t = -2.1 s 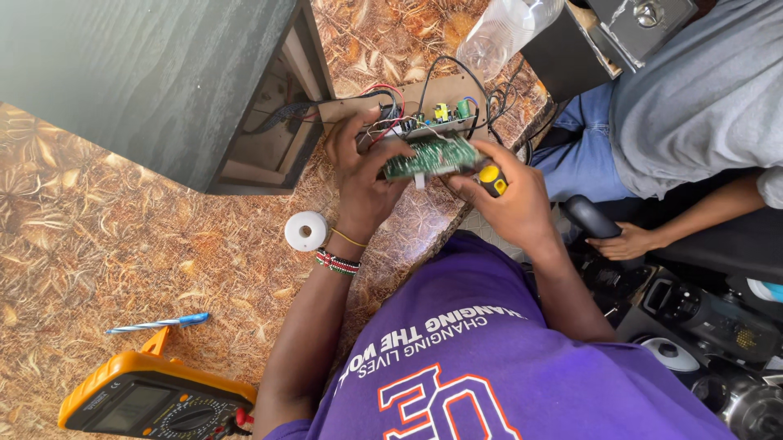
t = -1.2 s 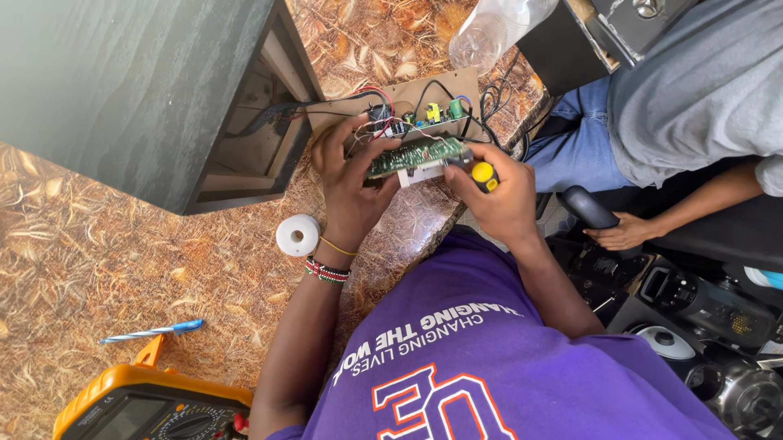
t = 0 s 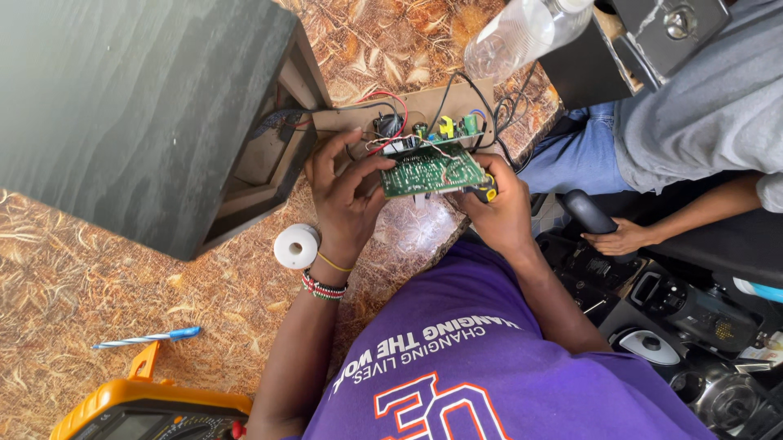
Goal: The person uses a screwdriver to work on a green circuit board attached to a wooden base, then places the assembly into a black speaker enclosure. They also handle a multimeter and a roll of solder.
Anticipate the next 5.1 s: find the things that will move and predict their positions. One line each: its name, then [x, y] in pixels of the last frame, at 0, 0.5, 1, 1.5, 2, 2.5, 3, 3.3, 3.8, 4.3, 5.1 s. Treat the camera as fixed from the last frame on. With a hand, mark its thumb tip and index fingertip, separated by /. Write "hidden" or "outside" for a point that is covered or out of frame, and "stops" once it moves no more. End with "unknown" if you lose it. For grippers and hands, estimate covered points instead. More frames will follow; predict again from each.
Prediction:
green circuit board: [432, 171] [435, 188] [431, 211] [433, 216] [434, 216] [438, 220] [436, 204] [430, 175] stops
yellow and black screwdriver: [487, 189] [486, 188] [486, 201] [488, 198] [494, 199] [500, 205] [493, 187] [484, 166] [482, 162] [482, 167] [531, 207]
left hand: [393, 173]/[389, 162] [405, 174]/[400, 164] [397, 191]/[388, 175] [403, 229]/[385, 195] [401, 223]/[373, 183] [402, 202]/[380, 180] [399, 179]/[372, 167] [398, 163]/[389, 158] [397, 170]/[376, 160] [400, 168]/[387, 159] [409, 169]/[406, 157]
right hand: [456, 184]/[465, 158] [463, 191]/[468, 154] [456, 202]/[468, 177] [471, 190]/[471, 186] [476, 195]/[480, 188] [472, 207]/[484, 191] [464, 190]/[480, 175] [455, 166]/[465, 156] [459, 170]/[460, 154] [459, 170]/[462, 158] [508, 214]/[514, 201]

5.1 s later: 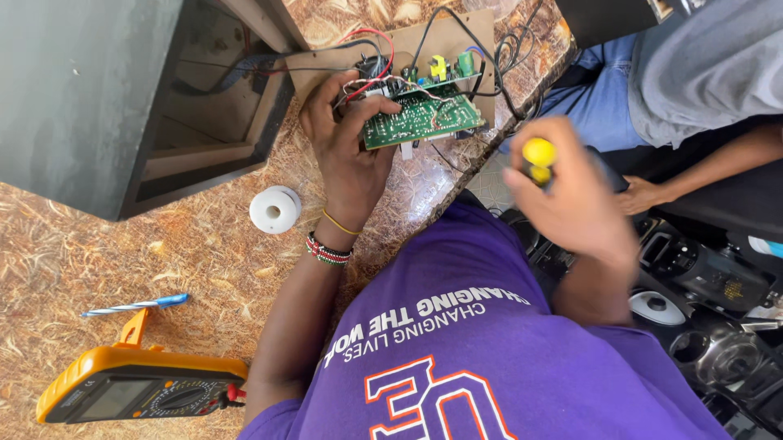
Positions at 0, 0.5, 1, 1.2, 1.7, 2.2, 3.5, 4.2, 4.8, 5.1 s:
green circuit board: [421, 121] [426, 115] [427, 115] [428, 115] [428, 115] [429, 117] [429, 110] [426, 111] [421, 107] [420, 104]
yellow and black screwdriver: [538, 161] [544, 236] [520, 220] [517, 219] [513, 220] [514, 213] [556, 187] [528, 195] [504, 192] [509, 176]
left hand: [398, 121]/[395, 107] [401, 120]/[400, 104] [405, 121]/[400, 104] [407, 120]/[400, 104] [403, 120]/[400, 105] [404, 118]/[401, 106] [393, 120]/[394, 106] [405, 128]/[388, 106] [389, 118]/[377, 103] [392, 116]/[378, 101]
right hand: [511, 170]/[518, 155] [668, 392]/[594, 337] [610, 337]/[562, 309] [603, 334]/[556, 309] [593, 336]/[550, 309] [529, 339]/[559, 267] [568, 269]/[649, 249] [578, 263]/[577, 230] [537, 271]/[578, 231] [560, 249]/[569, 216]

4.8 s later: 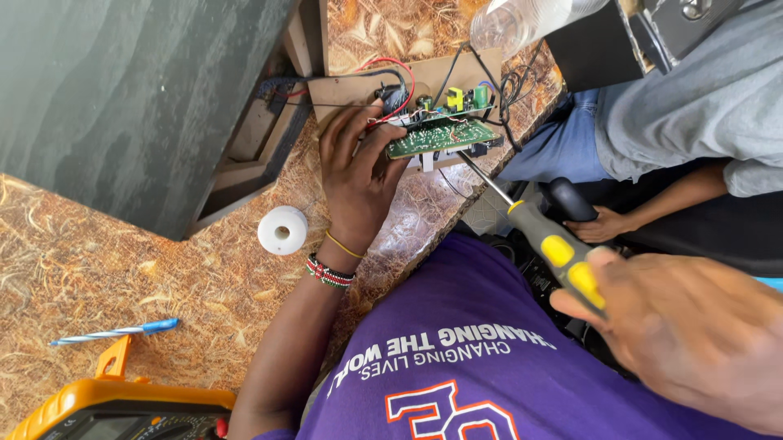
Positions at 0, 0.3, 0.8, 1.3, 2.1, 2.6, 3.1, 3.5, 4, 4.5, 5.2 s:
yellow and black screwdriver: [529, 220] [534, 206] [538, 203] [529, 216] [551, 217] [542, 193] [548, 202] [521, 172] [549, 149] [514, 189] [524, 171]
left hand: [411, 146]/[400, 131] [412, 144]/[400, 129] [413, 146]/[402, 128] [410, 143]/[401, 127] [377, 144]/[397, 130] [401, 136]/[398, 125] [409, 140]/[401, 124] stops
right hand: [558, 295]/[603, 258] [581, 275]/[595, 245] [577, 262]/[612, 225] [615, 287]/[575, 262] [600, 294]/[622, 254] [582, 248]/[612, 231] [575, 258]/[644, 262] [568, 278]/[528, 286] [675, 189]/[675, 191] [557, 347]/[497, 346] [647, 245]/[564, 227]

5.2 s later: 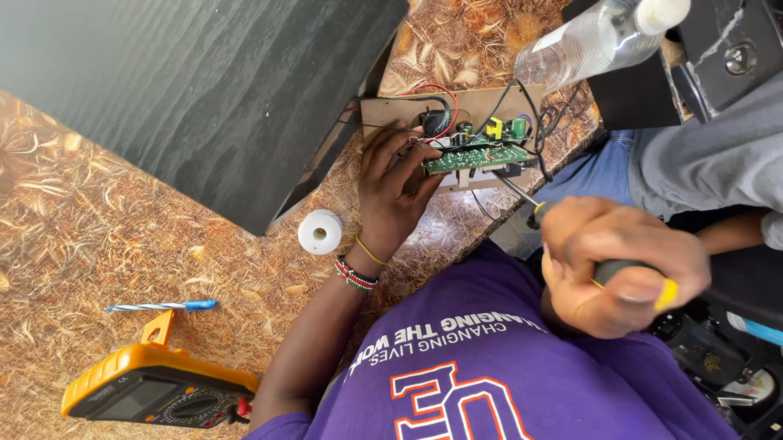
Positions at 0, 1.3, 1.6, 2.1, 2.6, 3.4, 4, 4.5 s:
yellow and black screwdriver: [543, 214] [577, 254] [590, 266] [577, 280] [639, 294] [488, 97] [433, 26] [433, 26]
right hand: [643, 295]/[575, 267] [597, 283]/[548, 264] [626, 292]/[580, 258] [609, 299]/[558, 265] [636, 339]/[619, 251] [399, 23]/outside [452, 44]/[448, 18] [505, 189]/[513, 175]

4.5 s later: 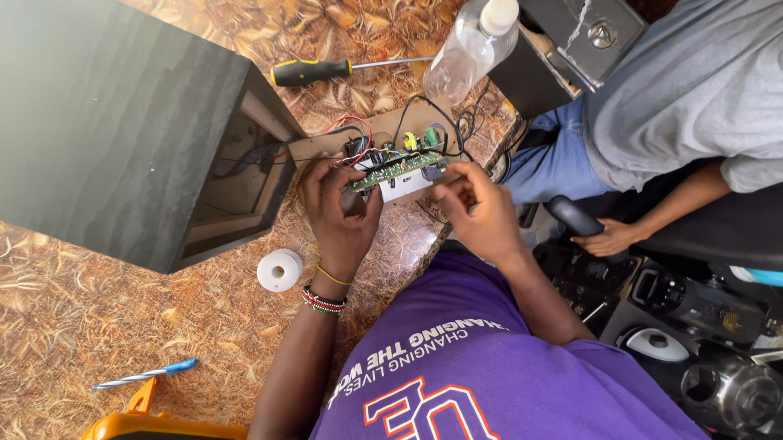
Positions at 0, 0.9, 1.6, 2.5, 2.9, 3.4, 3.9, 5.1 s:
left hand: [375, 182]/[357, 174] [372, 189]/[344, 179] [371, 191]/[346, 186] [374, 191]/[353, 176] stops
right hand: [437, 187]/[443, 173] [431, 168]/[435, 170] [432, 171]/[439, 159] [425, 175]/[450, 157] [432, 175]/[449, 156] [453, 169]/[445, 158] [458, 156]/[450, 152] [460, 189]/[465, 162]

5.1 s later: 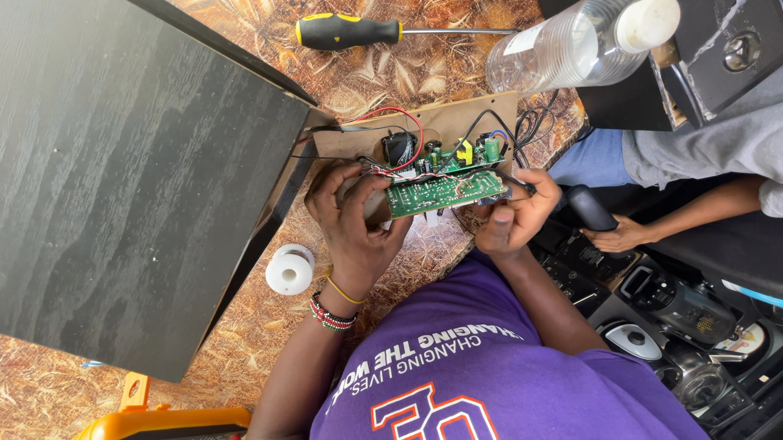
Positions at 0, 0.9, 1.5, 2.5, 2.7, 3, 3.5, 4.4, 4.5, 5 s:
left hand: [406, 198]/[386, 184] [406, 197]/[379, 188] [404, 202]/[383, 194] [402, 202]/[376, 189] [402, 200]/[378, 189] [402, 198]/[378, 189] [403, 195]/[378, 184] [406, 199]/[381, 181] [408, 199]/[382, 180] [414, 218]/[380, 189]
right hand: [507, 214]/[517, 177] [461, 201]/[501, 170] [467, 193]/[499, 175] [471, 193]/[486, 180] [470, 191]/[485, 181] [471, 195]/[486, 184] [471, 194]/[487, 188] [474, 184]/[487, 192] [473, 185]/[487, 193] [474, 201]/[493, 203]

